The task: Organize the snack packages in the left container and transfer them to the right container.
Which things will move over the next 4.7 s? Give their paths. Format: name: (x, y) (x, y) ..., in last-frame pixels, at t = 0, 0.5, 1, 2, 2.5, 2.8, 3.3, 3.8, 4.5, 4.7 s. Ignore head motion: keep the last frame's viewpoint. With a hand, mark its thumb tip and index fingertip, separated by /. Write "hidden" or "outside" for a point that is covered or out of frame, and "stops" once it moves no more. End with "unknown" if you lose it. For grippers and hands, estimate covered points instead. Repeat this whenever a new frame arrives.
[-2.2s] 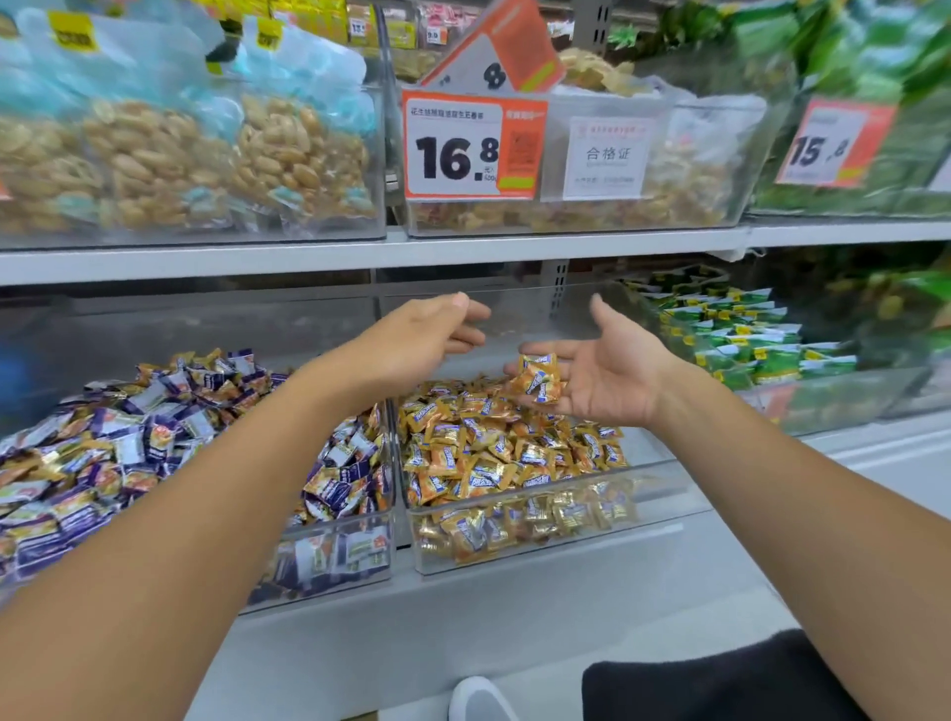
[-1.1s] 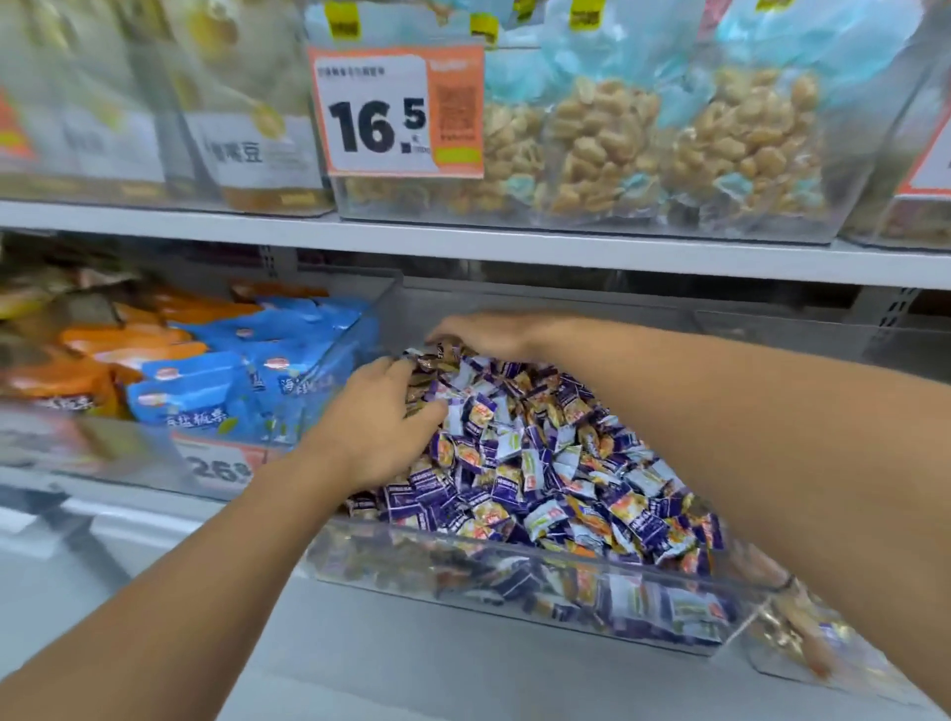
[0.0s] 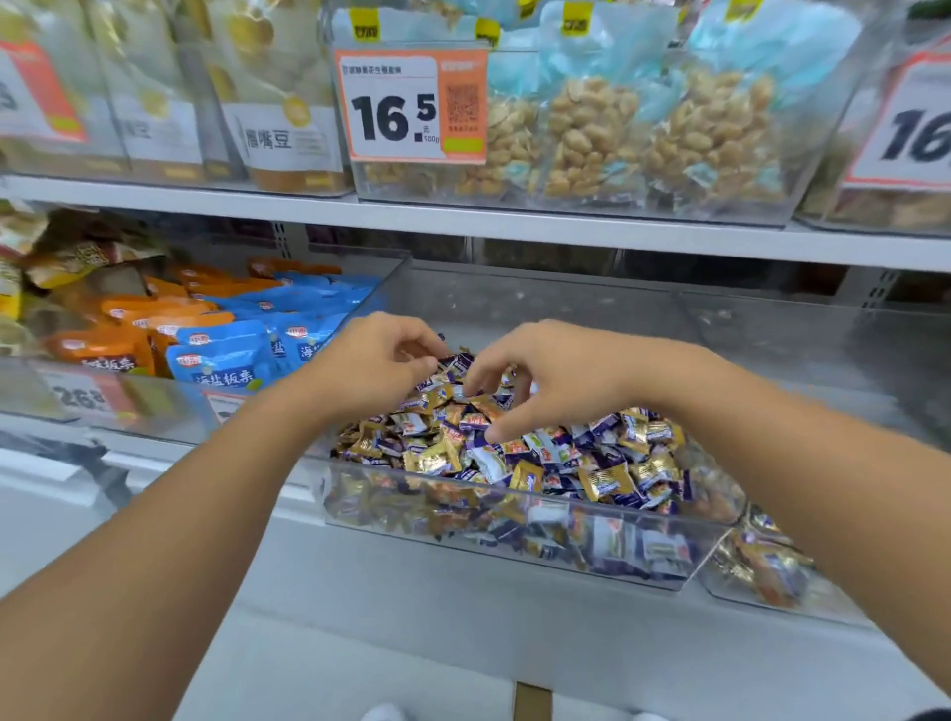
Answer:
bunch of gold snack packets: hidden hidden (410, 383) (509, 391) (566, 443) (564, 445) (560, 447) (557, 450) (543, 401) (537, 402)
bunch of gold snack packets: hidden (496, 394) (537, 441) hidden hidden hidden hidden hidden hidden hidden
left hand: (439, 358)/(449, 356) (439, 462)/(426, 446) (449, 393)/(451, 400) (516, 377)/(522, 383) (604, 497)/(596, 481) (624, 504)/(596, 484) (630, 514)/(614, 492) (570, 486)/(565, 458) (581, 412)/(565, 436) (573, 415)/(556, 435)
right hand: (485, 434)/(466, 396) (493, 396)/(499, 393) (505, 491)/(519, 486) (601, 453)/(640, 413) (643, 423)/(634, 400) (648, 404)/(631, 392) (667, 396)/(656, 390) (651, 449)/(659, 436) (634, 474)/(666, 466) (633, 457)/(661, 459)

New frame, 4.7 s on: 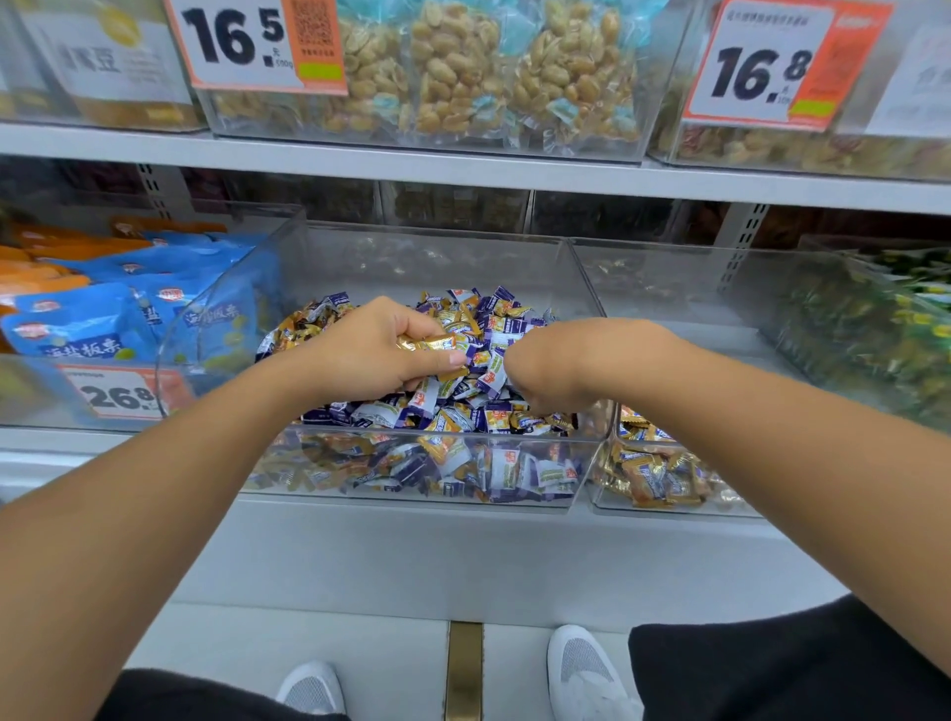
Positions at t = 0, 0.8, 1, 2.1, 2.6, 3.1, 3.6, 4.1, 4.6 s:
bunch of gold snack packets: (434, 343) (433, 352) (426, 349) (432, 405) (548, 276) (700, 292) hidden hidden hidden
bunch of gold snack packets: hidden hidden hidden (515, 374) (609, 303) (797, 344) hidden hidden hidden
left hand: (468, 353)/(455, 375) (471, 363)/(448, 390) (467, 359)/(452, 383) (458, 464)/(452, 436) (570, 280)/(550, 303) (719, 314)/(739, 277) (732, 369)/(734, 288) (599, 294)/(612, 293) (561, 293)/(570, 281)
right hand: (534, 392)/(554, 389) (502, 419)/(516, 407) (487, 428)/(506, 414) (498, 412)/(524, 390) (614, 320)/(620, 326) (761, 303)/(723, 328) (837, 240)/(725, 290) (645, 430)/(603, 409) (772, 218)/(802, 273)

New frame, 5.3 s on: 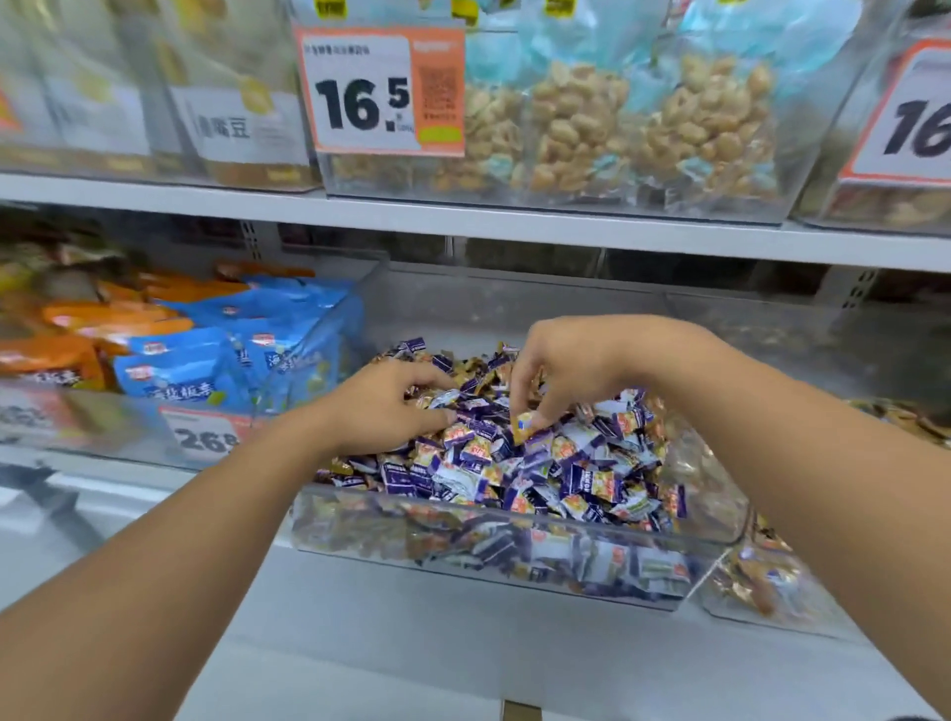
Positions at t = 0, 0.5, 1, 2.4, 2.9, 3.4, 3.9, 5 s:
bunch of gold snack packets: hidden hidden hidden hidden hidden (542, 352) (599, 347) hidden
gold snack packet: hidden hidden hidden hidden hidden (441, 363) hidden (543, 370)
left hand: (455, 414)/(456, 387) (423, 329)/(454, 367) (394, 409)/(412, 393) (385, 365)/(408, 379) (392, 332)/(391, 351) (480, 367)/(468, 383) (558, 415)/(551, 410) (536, 357)/(538, 382)
right hand: (522, 431)/(509, 421) (544, 337)/(532, 348) (502, 397)/(496, 389) (512, 389)/(539, 391) (526, 351)/(535, 363) (540, 335)/(549, 351) (586, 317)/(588, 342) (649, 404)/(662, 397)

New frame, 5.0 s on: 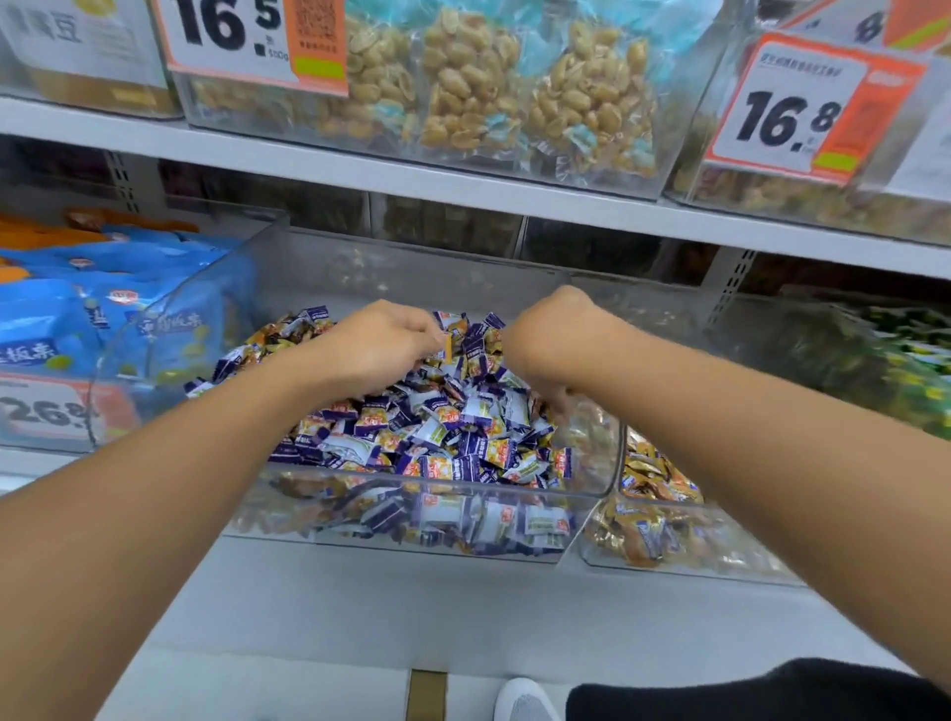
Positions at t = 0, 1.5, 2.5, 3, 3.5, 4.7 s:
left hand: (438, 334)/(439, 358) (703, 402)/(721, 348) (465, 392)/(463, 340) (379, 383)/(371, 357) (342, 301)/(351, 297) (321, 379)/(326, 363)
right hand: (546, 381)/(556, 373) (783, 391)/(783, 397) (621, 355)/(604, 336) (496, 360)/(496, 348) (382, 322)/(381, 303) (407, 332)/(387, 322)

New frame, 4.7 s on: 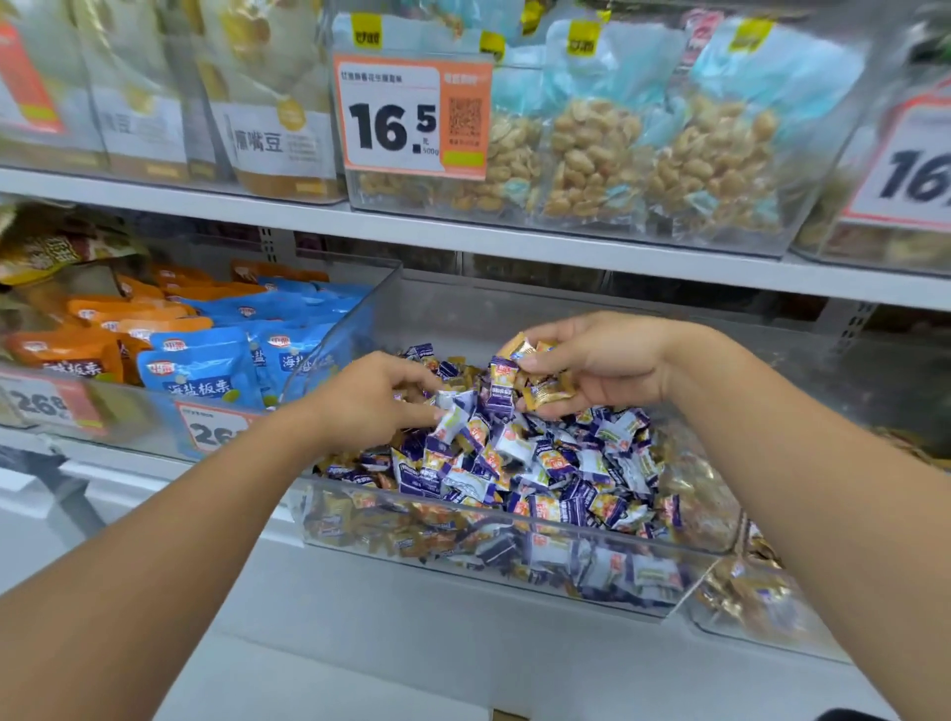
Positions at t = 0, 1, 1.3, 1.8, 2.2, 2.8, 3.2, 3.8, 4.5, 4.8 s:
bunch of gold snack packets: hidden (497, 376) (437, 354) (422, 373) (464, 397) (423, 369) (415, 381) (431, 386) (413, 395) (415, 398)
bunch of gold snack packets: (535, 372) (545, 370) (587, 350) (545, 363) (516, 372) (525, 348) (547, 338) (530, 359) (520, 359) (516, 359)
left hand: (439, 410)/(444, 395) (503, 361)/(501, 380) (437, 347)/(448, 353) (433, 350)/(432, 352) (488, 409)/(478, 418) (435, 345)/(446, 354) (460, 398)/(420, 403) (438, 370)/(429, 369) (430, 412)/(430, 410) (431, 416)/(428, 415)
right hand: (521, 369)/(499, 357) (521, 374)/(505, 368) (556, 321)/(551, 337) (520, 390)/(509, 385) (526, 365)/(543, 384) (501, 346)/(494, 347) (507, 299)/(522, 323) (518, 342)/(519, 351) (528, 385)/(524, 390) (516, 344)/(521, 349)

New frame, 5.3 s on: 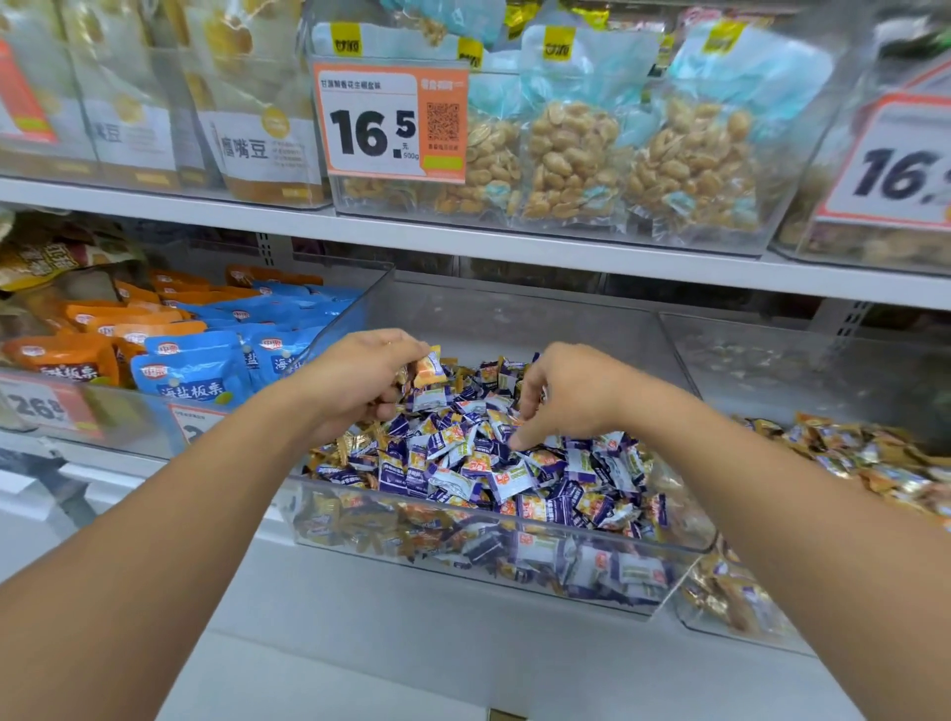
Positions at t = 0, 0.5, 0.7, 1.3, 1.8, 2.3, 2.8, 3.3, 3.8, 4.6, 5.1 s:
bunch of gold snack packets: (426, 369) (583, 341) (722, 367) (791, 425) hidden hidden hidden hidden hidden hidden hidden
bunch of gold snack packets: (579, 364) (708, 370) (842, 422) outside (864, 452) hidden hidden hidden hidden hidden hidden
gold snack packets: hidden hidden hidden hidden hidden hidden hidden (386, 404) (403, 410) (386, 391) (387, 424)
gold snack packet: hidden hidden hidden hidden hidden hidden hidden hidden hidden (424, 412) (466, 389)
left hand: (427, 347)/(422, 366) (585, 312)/(580, 335) (723, 338)/(714, 361) (804, 398)/(840, 394) (824, 380)/(834, 392) (453, 372)/(460, 372) (340, 463)/(375, 425) (388, 423)/(390, 407) (414, 422)/(410, 411) (388, 367)/(409, 371) (416, 454)/(419, 447)
right hand: (503, 438)/(529, 424) (659, 352)/(687, 377) (782, 390)/(790, 398) (906, 399)/(849, 416) outside/(825, 399) (648, 385)/(630, 392) (414, 484)/(393, 468) (514, 439)/(490, 429) (441, 468)/(446, 446) (421, 420)/(454, 426) (417, 408)/(443, 426)

